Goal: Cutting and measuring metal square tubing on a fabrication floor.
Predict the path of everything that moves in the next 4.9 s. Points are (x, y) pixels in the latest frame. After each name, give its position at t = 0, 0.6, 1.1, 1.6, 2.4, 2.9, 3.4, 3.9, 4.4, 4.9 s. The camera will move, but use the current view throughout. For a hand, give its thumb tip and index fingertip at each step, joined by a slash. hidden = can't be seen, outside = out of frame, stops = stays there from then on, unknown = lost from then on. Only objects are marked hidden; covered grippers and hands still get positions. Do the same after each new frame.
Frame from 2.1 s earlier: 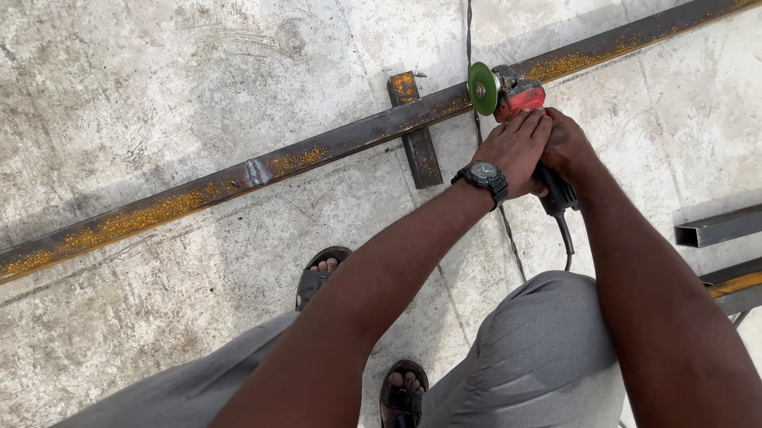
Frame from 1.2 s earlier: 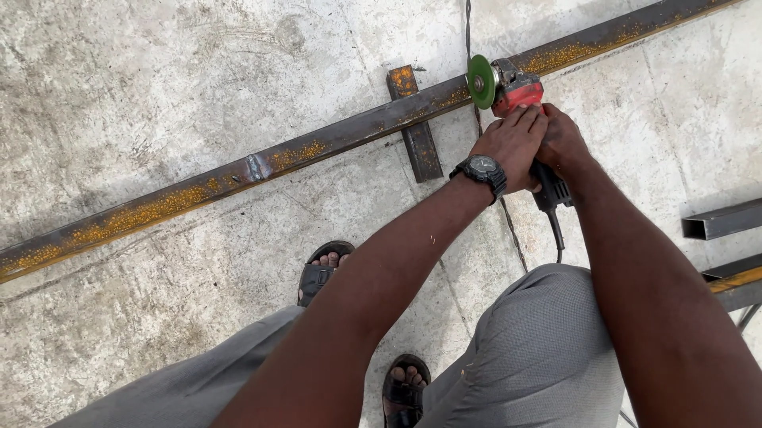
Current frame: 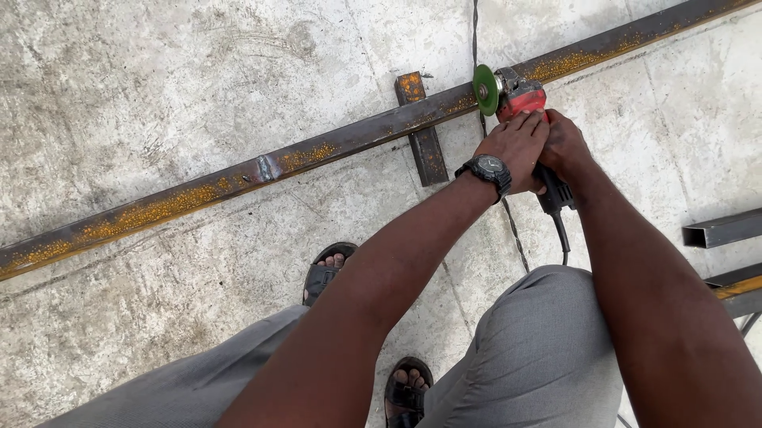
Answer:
red angle grinder with green disc: (523, 109) (550, 111) (628, 152) outside outside outside outside outside outside outside
shorter yellow-speckled square steel tube: (631, 37) (631, 37) (631, 37) (631, 37) (631, 37) (713, 36) outside outside outside outside
left hand: (537, 194)/(542, 119) (539, 218)/(560, 138) (588, 261)/(625, 244) outside (538, 99)/(532, 56) (508, 115)/(513, 65) (661, 139)/(658, 86) (737, 273)/(743, 203) outside (586, 240)/(605, 220)
right hand: (517, 147)/(526, 124) (543, 130)/(546, 119) (605, 164)/(602, 159) outside outside unknown

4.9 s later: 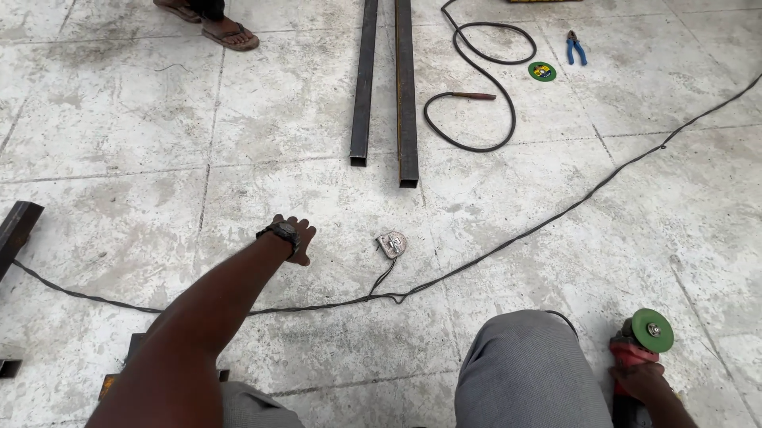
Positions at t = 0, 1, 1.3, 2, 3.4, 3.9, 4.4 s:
red angle grinder with green disc: (637, 354) (631, 344) (628, 340) (635, 321) hidden hidden hidden
long rusty square tube with weld seam: (136, 350) (136, 350) (136, 350) (136, 350) (136, 350) (136, 350) outside
silver and green tape measure: (392, 245) (392, 245) (392, 245) (392, 245) (387, 260) (338, 301) (400, 269)
left hand: (307, 253)/(305, 231) (286, 259)/(283, 236) (285, 258)/(282, 235) (281, 247)/(277, 222) outside unknown
right hand: (617, 380)/(610, 372) (595, 365)/(617, 360) (593, 363)/(614, 350) (610, 347)/(639, 350) (393, 261)/(399, 249) (368, 287)/(382, 280) (423, 259)/(432, 254)

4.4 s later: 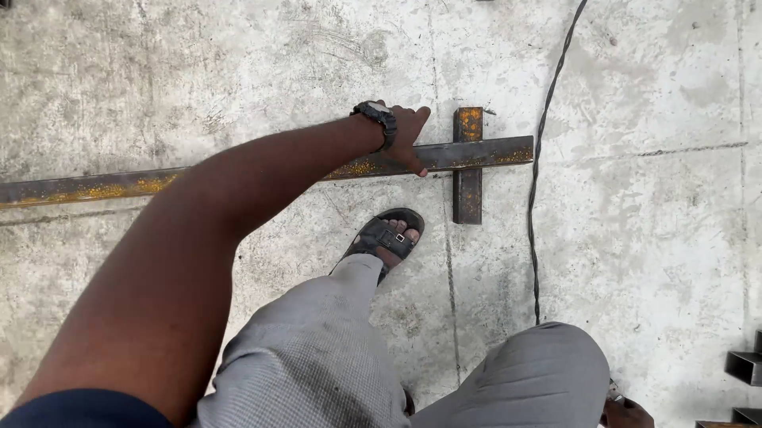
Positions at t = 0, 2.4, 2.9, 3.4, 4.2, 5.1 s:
long rusty square tube with weld seam: (179, 182) outside hidden hidden hidden hidden
silver and green tape measure: (616, 396) hidden (568, 386) (597, 393) (614, 403) (570, 297)
left hand: (418, 181)/(417, 121) (102, 204)/(83, 186) (204, 189)/(191, 163) (253, 167)/(244, 135) (297, 162)/(298, 125) (222, 177)/(212, 140)

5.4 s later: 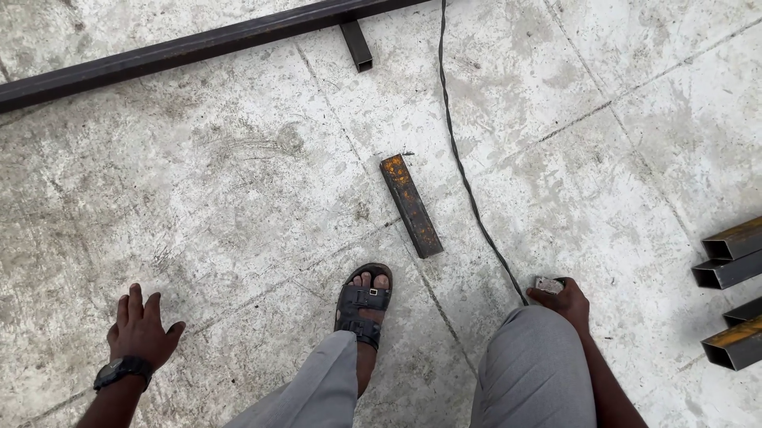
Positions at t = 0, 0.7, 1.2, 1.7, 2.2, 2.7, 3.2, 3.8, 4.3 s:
left hand: (182, 325)/(156, 293) (209, 305)/(188, 272) (204, 312)/(183, 279) (208, 309)/(188, 275) (211, 309)/(190, 275) (213, 309)/(193, 275) stops

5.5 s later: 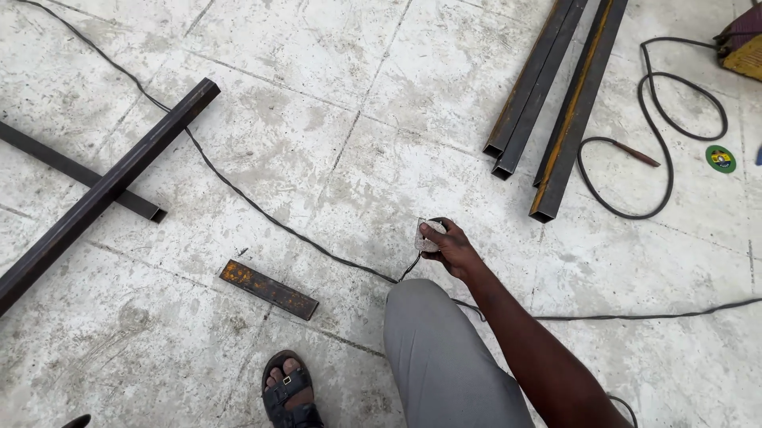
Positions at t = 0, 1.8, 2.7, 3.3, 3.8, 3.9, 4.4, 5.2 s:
silver and green tape measure: (429, 235) (626, 333) (390, 248) (518, 276) (351, 235) (340, 230) (442, 238) (581, 220)
right hand: (421, 227)/(425, 226) (587, 332)/(586, 317) (392, 261)/(386, 241) (501, 274)/(492, 252) unknown

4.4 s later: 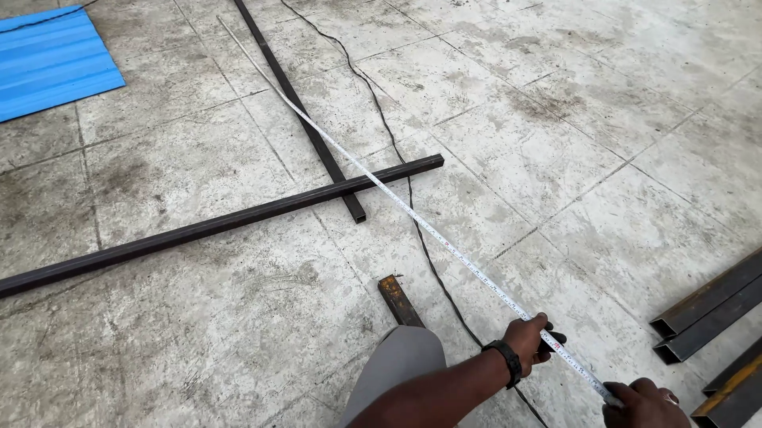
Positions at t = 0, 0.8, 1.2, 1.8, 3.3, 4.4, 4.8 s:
silver and green tape measure: (613, 399) outside outside (716, 425) outside outside outside
left hand: (548, 317)/(554, 328) (508, 254)/(508, 265) (529, 272)/(531, 282) (573, 324)/(572, 330) (558, 314)/(557, 316) (492, 260)/(495, 263) (491, 258)/(494, 261)
right hand: (621, 411)/(621, 395) outside outside outside/(710, 415) outside/(724, 421) outside outside

